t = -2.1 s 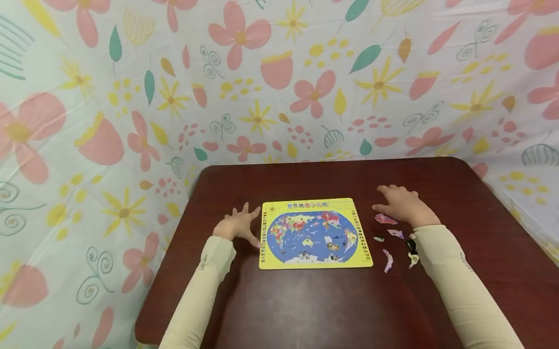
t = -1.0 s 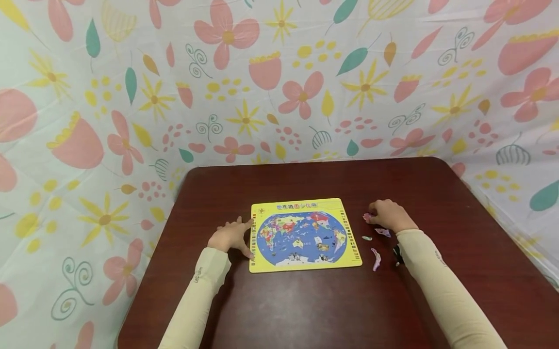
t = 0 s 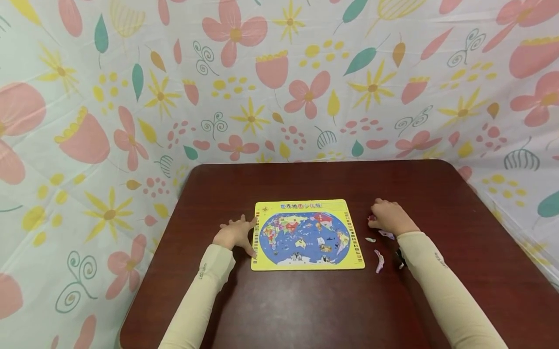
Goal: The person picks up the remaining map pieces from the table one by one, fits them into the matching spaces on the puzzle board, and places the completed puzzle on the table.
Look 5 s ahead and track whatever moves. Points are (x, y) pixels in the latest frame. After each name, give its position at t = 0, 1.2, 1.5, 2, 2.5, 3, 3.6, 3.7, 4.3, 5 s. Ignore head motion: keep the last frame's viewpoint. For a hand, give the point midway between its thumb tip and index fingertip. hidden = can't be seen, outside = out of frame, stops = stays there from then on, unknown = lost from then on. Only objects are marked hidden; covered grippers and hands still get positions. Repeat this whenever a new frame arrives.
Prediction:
large pink map piece: (372, 218) (345, 211) (332, 211) (320, 215) stops
right hand: (384, 221) (356, 214) (341, 214) (329, 218) (328, 222) (327, 222) (330, 218) (329, 218) (328, 219) (343, 211)

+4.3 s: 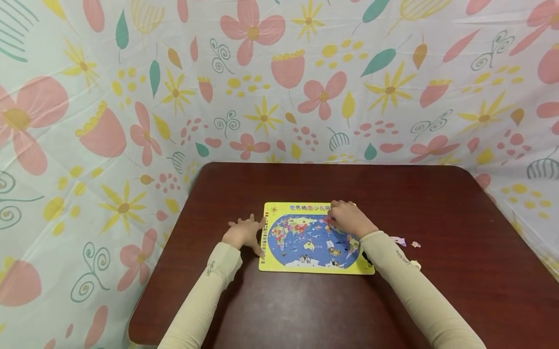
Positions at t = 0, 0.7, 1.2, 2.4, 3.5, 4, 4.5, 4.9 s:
small green map piece: (382, 246) (382, 246) (382, 246) (380, 245) (359, 234) (343, 229) hidden hidden
right hand: (338, 223) (354, 215) (379, 225) (392, 247) (370, 238) (353, 233) stops

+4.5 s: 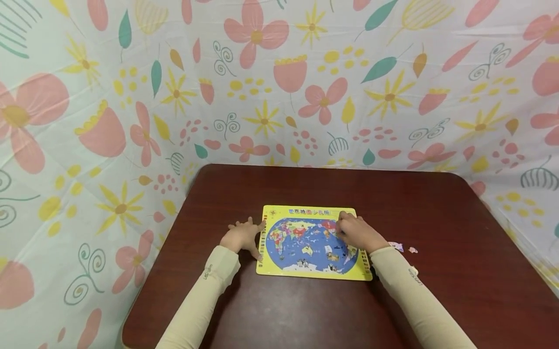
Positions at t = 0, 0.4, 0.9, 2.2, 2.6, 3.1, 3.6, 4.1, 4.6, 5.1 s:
purple map piece: (397, 246) (397, 246) hidden (396, 246) (395, 244) (389, 241) (369, 232) (353, 228) (338, 229) (334, 230)
right hand: (348, 236) (351, 237) (367, 235) (407, 248) (408, 247) (402, 243) (381, 235) (361, 231) (349, 234) (345, 233)

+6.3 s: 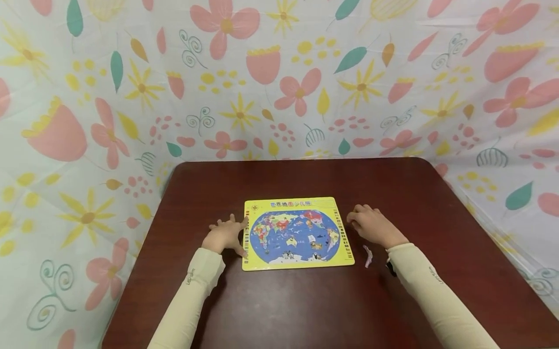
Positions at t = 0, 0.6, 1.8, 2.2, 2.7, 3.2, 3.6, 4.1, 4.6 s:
tiny pink map piece: hidden hidden (388, 233) (386, 229) (363, 225) (340, 223) (331, 230) (329, 230) hidden
right hand: (359, 224) (386, 232) (397, 233) (393, 231) (372, 227) (348, 226) (337, 232) stops

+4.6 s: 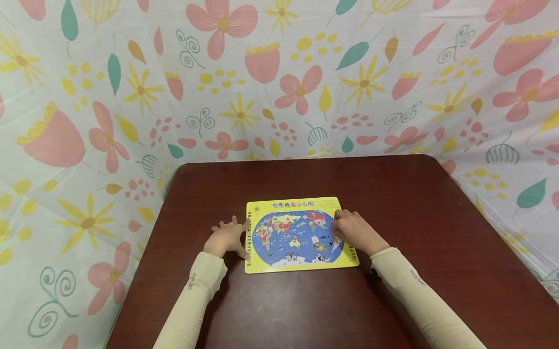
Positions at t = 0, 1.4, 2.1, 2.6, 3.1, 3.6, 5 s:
long curved pink map piece: (374, 258) (374, 258) (374, 257) (376, 257) (370, 246) (349, 240) (336, 240)
right hand: (342, 234) (371, 244) (378, 259) (379, 260) (374, 251) (353, 244) (340, 244)

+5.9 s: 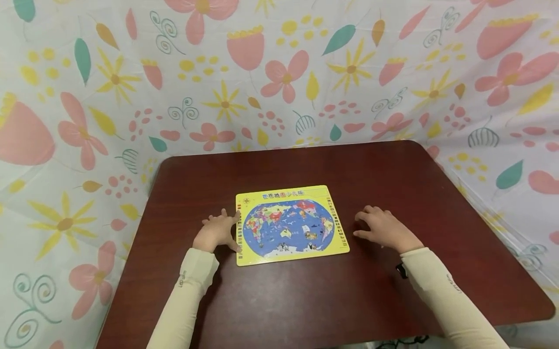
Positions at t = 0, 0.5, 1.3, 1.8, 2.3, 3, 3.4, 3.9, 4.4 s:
yellow map piece: hidden hidden (384, 238) (384, 237) (369, 228) (338, 220) (331, 222) stops
right hand: (364, 229) (379, 235) (390, 241) (390, 242) (377, 232) (346, 224) (338, 225) (337, 229) (336, 230)

